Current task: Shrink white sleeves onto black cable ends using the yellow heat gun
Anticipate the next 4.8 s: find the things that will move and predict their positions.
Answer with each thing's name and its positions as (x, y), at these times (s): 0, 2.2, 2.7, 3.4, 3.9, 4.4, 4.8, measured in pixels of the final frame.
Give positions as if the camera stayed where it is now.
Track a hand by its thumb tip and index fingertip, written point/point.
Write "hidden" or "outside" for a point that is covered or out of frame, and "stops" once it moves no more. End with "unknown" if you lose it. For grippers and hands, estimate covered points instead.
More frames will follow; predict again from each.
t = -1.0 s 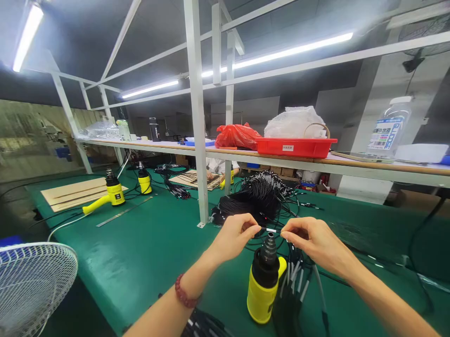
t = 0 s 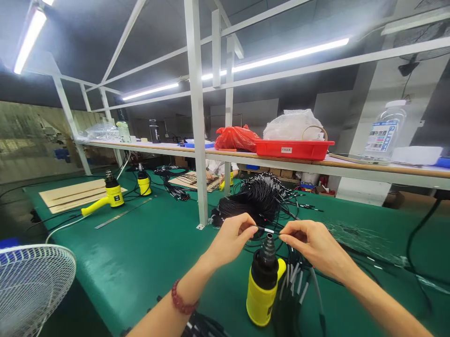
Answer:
black cable with white sleeve: hidden (266, 318) (277, 284) (274, 238) (272, 233) stops
left hand: (258, 226)/(257, 234) (275, 315)/(262, 317) (283, 283)/(274, 284) (258, 235)/(252, 248) (257, 220)/(250, 242) (257, 222)/(251, 240) (255, 222)/(255, 239)

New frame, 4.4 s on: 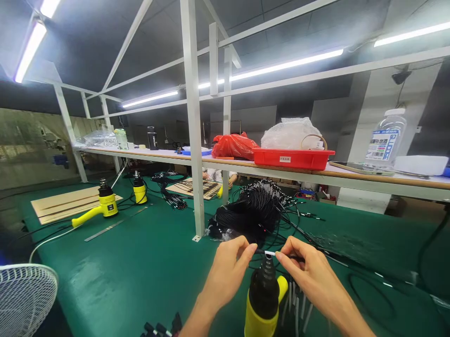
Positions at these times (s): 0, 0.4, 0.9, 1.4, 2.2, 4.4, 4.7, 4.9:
black cable with white sleeve: hidden hidden hidden hidden hidden outside (290, 334) (279, 299)
left hand: (255, 242)/(248, 263) (253, 242)/(252, 261) (256, 244)/(256, 255) (254, 241)/(251, 264) (252, 241)/(249, 260) outside (272, 333)/outside (259, 294)/(254, 309)

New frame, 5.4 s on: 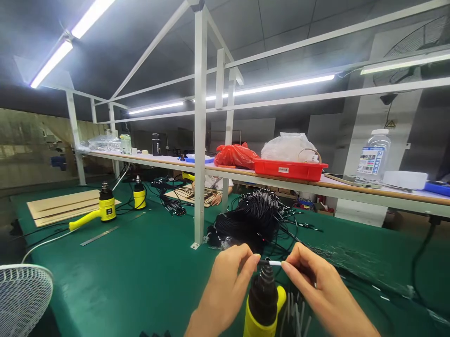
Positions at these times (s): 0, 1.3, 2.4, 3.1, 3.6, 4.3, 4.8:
black cable with white sleeve: (275, 263) (270, 257) stops
left hand: (256, 253)/(252, 277) (256, 252)/(258, 262) (255, 250)/(256, 262) (256, 252)/(261, 252) (255, 250)/(258, 254) (256, 243)/(250, 268) (257, 246)/(254, 265)
right hand: (283, 260)/(293, 279) (279, 258)/(285, 270) (282, 259)/(280, 271) (284, 257)/(281, 270) (282, 258)/(282, 272) (281, 262)/(284, 285) (281, 261)/(282, 275)

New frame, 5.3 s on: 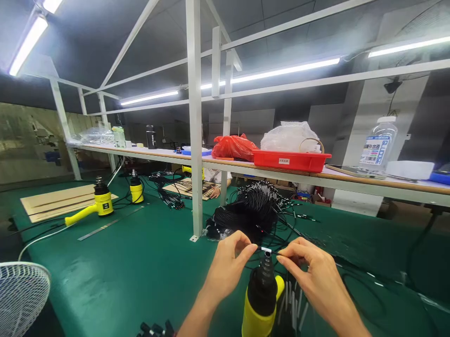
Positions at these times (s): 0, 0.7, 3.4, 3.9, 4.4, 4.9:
black cable with white sleeve: hidden hidden (265, 292) (273, 262) (270, 252) (269, 251)
left hand: (254, 243)/(250, 252) (253, 237)/(250, 257) (267, 292)/(261, 307) (255, 263)/(244, 279) (255, 246)/(252, 267) (256, 246)/(255, 259)
right hand: (279, 254)/(281, 266) (282, 257)/(284, 280) unknown

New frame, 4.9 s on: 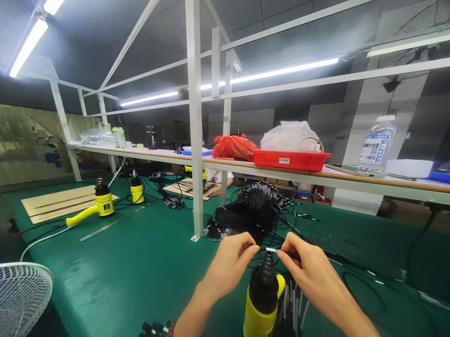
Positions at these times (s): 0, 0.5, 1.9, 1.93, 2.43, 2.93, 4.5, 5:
left hand: (258, 245)/(256, 258) (255, 235)/(253, 255) (256, 242)/(255, 247) (256, 240)/(254, 249) (255, 242)/(254, 251) (255, 237)/(248, 260) unknown
right hand: (278, 248)/(287, 261) (281, 247)/(283, 262) (283, 251)/(280, 261) (282, 251)/(281, 262) (281, 250)/(281, 261) (280, 250)/(282, 270) (322, 316)/(318, 312) (342, 295)/(334, 287)

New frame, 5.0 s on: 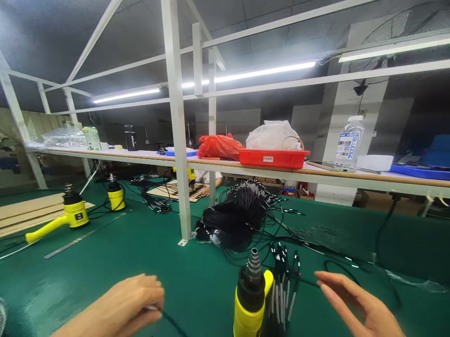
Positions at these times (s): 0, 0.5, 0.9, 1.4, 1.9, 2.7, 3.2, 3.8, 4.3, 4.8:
black cable with white sleeve: hidden (247, 273) (254, 258) (256, 251) stops
right hand: (322, 287)/(315, 279) (266, 275)/(268, 295) (264, 253)/(278, 268) (263, 250)/(277, 259) (262, 247)/(274, 258) (266, 249)/(270, 264) (264, 249)/(266, 261) stops

